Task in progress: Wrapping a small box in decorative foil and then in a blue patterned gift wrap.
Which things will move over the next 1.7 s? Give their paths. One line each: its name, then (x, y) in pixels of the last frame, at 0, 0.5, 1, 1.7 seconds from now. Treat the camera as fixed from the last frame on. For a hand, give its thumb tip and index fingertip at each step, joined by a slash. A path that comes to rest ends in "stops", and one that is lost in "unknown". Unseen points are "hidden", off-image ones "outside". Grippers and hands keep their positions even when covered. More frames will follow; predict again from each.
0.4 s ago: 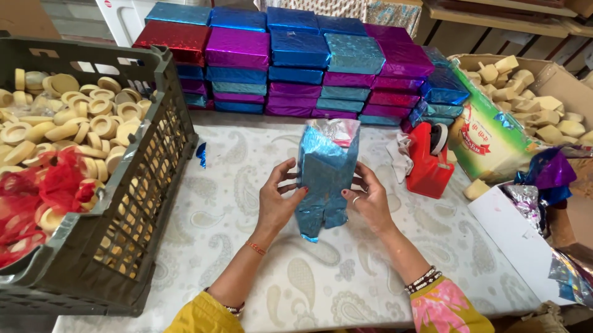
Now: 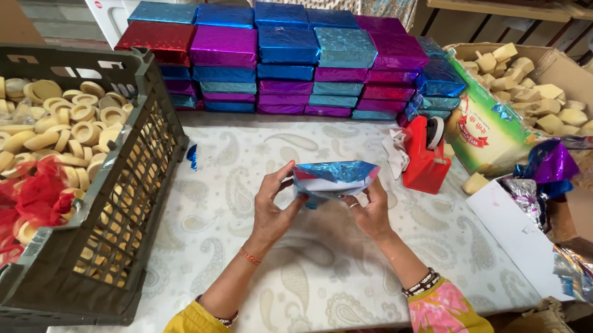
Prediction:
small box in blue foil wrap: (332, 181) (322, 194) (323, 198) (329, 202)
left hand: (307, 197)/(293, 161) (321, 202)/(302, 166) (324, 209)/(301, 169) (325, 208)/(314, 185)
right hand: (342, 195)/(354, 166) (333, 205)/(343, 172) (335, 206)/(346, 172) (338, 212)/(347, 178)

